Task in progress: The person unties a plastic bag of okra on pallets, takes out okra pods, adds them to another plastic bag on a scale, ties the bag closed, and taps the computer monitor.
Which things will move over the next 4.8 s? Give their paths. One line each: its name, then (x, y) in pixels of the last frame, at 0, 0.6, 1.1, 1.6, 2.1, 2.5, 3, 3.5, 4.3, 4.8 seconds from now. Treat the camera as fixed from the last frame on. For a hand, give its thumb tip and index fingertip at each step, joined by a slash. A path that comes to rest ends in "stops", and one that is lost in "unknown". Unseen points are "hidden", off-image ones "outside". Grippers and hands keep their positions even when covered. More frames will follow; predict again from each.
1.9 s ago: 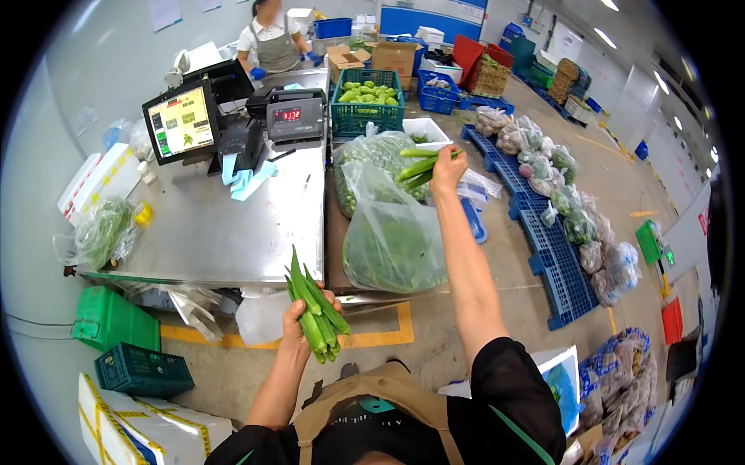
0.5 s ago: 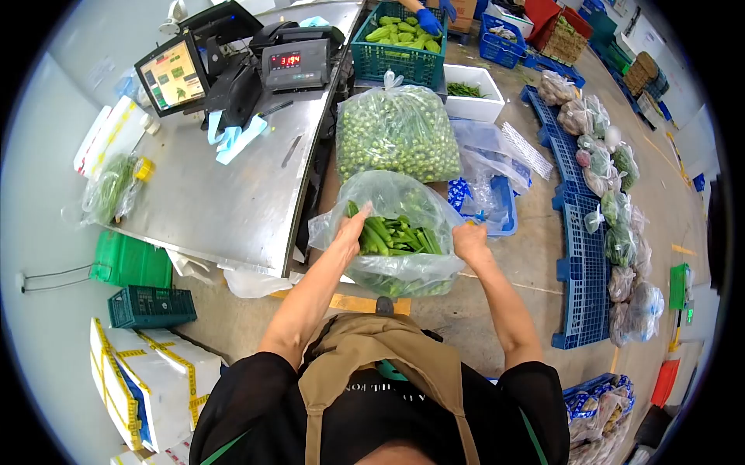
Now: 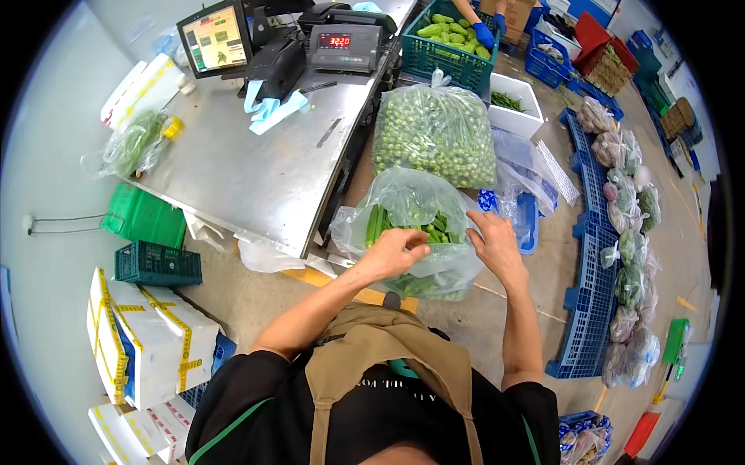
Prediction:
handful of okra pods: hidden hidden hidden hidden hidden (490, 254) (403, 342) (369, 385) (300, 424) (282, 412)
left hand: (427, 249)/(424, 239) (365, 234)/(351, 205) (350, 186)/(349, 195) (374, 207)/(355, 218) (355, 218)/(345, 212) (316, 220)/(312, 209) (290, 221)/(294, 217) (309, 274)/(314, 270) (410, 235)/(415, 233) (428, 241)/(437, 227)
right hand: (472, 232)/(472, 215) (462, 222)/(455, 215) (503, 248)/(503, 247) (402, 236)/(417, 216) (408, 232)/(417, 223) (494, 235)/(500, 229) (427, 328)/(429, 323) (394, 379)/(396, 375) (319, 427)/(319, 426) (301, 421)/(301, 420)

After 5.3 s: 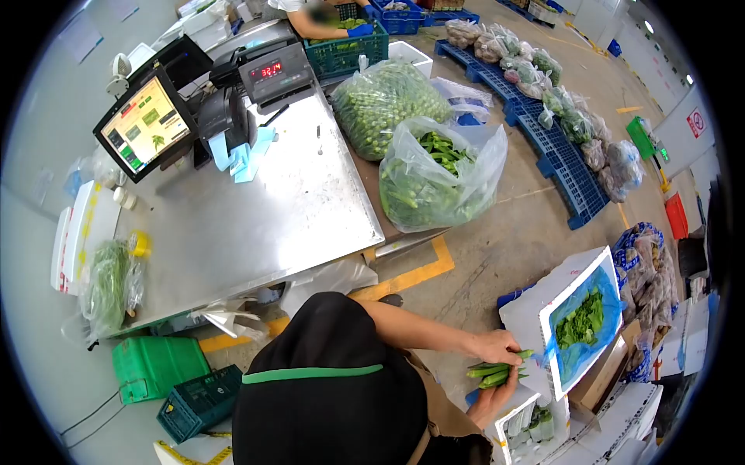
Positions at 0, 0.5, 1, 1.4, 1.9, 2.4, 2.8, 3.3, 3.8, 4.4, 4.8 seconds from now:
handful of okra pods: (492, 373) (479, 436) (480, 414) (479, 399) (487, 406) outside outside hidden hidden hidden (507, 435)
left hand: (517, 362)/(514, 359) (516, 312)/(523, 297) (429, 176)/(428, 172) (428, 185)/(427, 181) (503, 186)/(496, 184) outside/(483, 463) outside/(496, 463) (498, 225)/(497, 217) (431, 162)/(427, 157) (438, 157)/(438, 152) (537, 205)/(553, 195)
right hand: (516, 365)/(512, 353) (494, 436)/(494, 427) (498, 413)/(498, 408) (496, 397)/(495, 393) (505, 406)/(504, 400) outside/(503, 455) outside outside (484, 403)/(477, 403) (491, 378)/(481, 379) (526, 432)/(517, 430)

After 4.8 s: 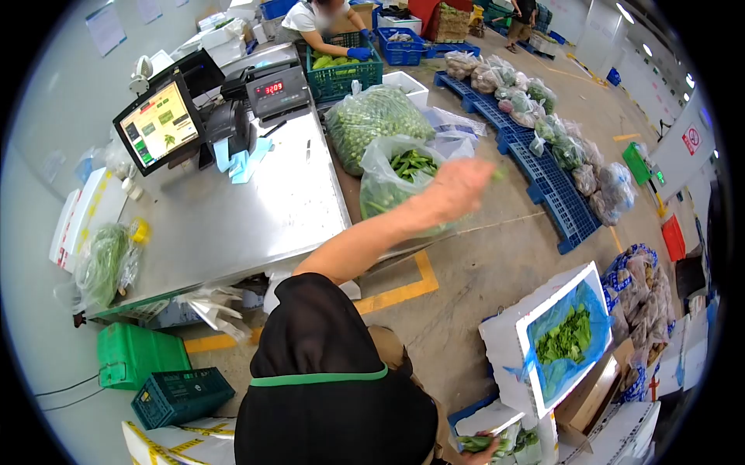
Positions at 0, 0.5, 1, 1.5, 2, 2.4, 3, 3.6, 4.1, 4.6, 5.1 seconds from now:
handful of okra pods: (477, 443) (481, 460) outside outside outside outside hidden hidden hidden hidden hidden
left hand: (477, 185)/(492, 175) (499, 459)/(506, 455) (523, 414)/(538, 408) (480, 245)/(483, 221) outside outside unknown
right hand: (498, 440)/(488, 439) (495, 456)/(505, 442) outside/(496, 458) outside outside outside unknown

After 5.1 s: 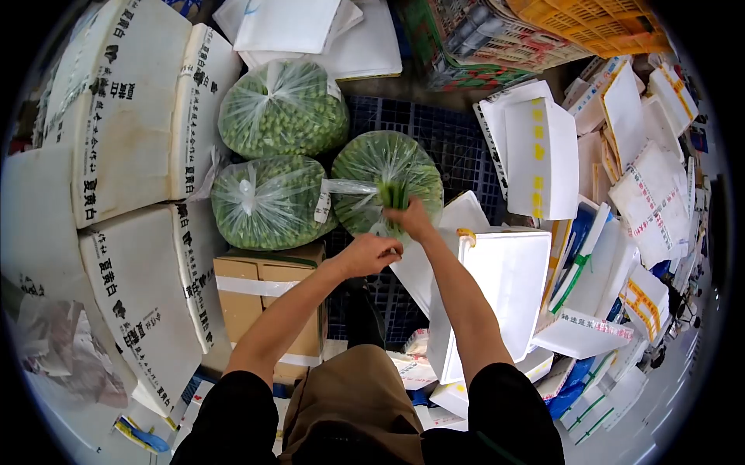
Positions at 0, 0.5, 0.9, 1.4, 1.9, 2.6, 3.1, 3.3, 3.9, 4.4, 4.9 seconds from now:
left hand: (396, 259)/(396, 254) (396, 275)/(398, 271) (388, 274)/(386, 263) (370, 240)/(374, 237) (403, 187)/(406, 185) (393, 203)/(391, 199) (384, 206)/(385, 205) (386, 215)/(387, 209) (384, 195)/(375, 191) (333, 167)/(324, 170) (297, 367)/(295, 361)
right hand: (385, 212)/(390, 205) (390, 237)/(400, 228) (381, 206)/(383, 195) (386, 171)/(384, 176) (406, 201)/(410, 196) (407, 185)/(398, 188) (412, 179)/(399, 183) (408, 187)/(392, 192) (413, 177)/(415, 183) (431, 210)/(438, 226) (409, 364)/(407, 365)

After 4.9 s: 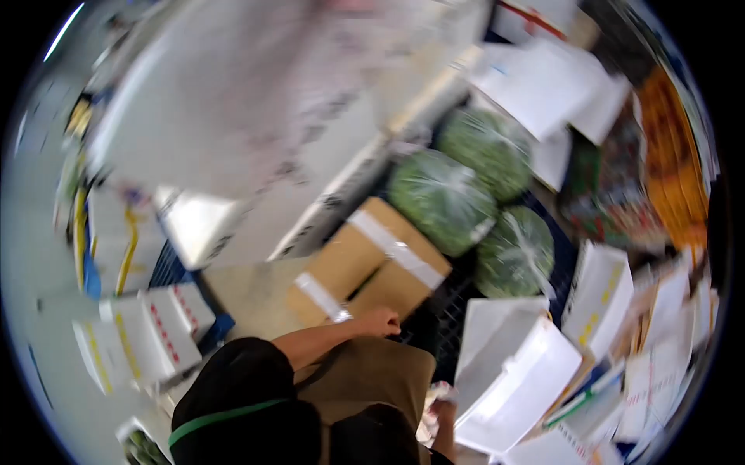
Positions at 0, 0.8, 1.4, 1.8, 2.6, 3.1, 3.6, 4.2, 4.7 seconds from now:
left hand: (397, 327)/(393, 322) (214, 362)/(220, 367) (163, 308)/(164, 310) (135, 238)/(134, 238) (120, 152)/(122, 152) (102, 99)/(104, 99) (118, 61)/(121, 63) (133, 63)/(137, 65) (135, 69)/(137, 73)
right hand: (441, 396)/(437, 397) (283, 337)/(288, 328) (182, 218)/(188, 220) (160, 168)/(162, 171) (146, 84)/(148, 86) (114, 56)/(117, 57) (145, 30)/(151, 30) (155, 37)/(161, 41) (151, 40)/(154, 43)

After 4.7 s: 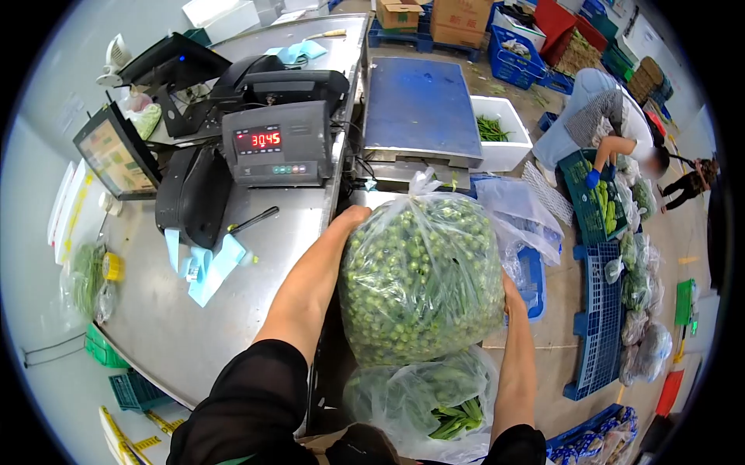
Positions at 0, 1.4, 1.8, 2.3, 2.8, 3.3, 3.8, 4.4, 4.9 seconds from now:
left hand: (369, 213)/(363, 217) (147, 343)/(155, 347) (135, 319)/(142, 321) (126, 255)/(131, 259) (129, 242)/(133, 245) stops
right hand: (500, 262)/(485, 270) (172, 398)/(167, 384) (139, 357)/(133, 342) (101, 265)/(95, 250) (85, 224)/(78, 210) (84, 223)/(76, 210) (82, 228)/(74, 217) (103, 236)/(100, 224) (101, 194)/(97, 179)

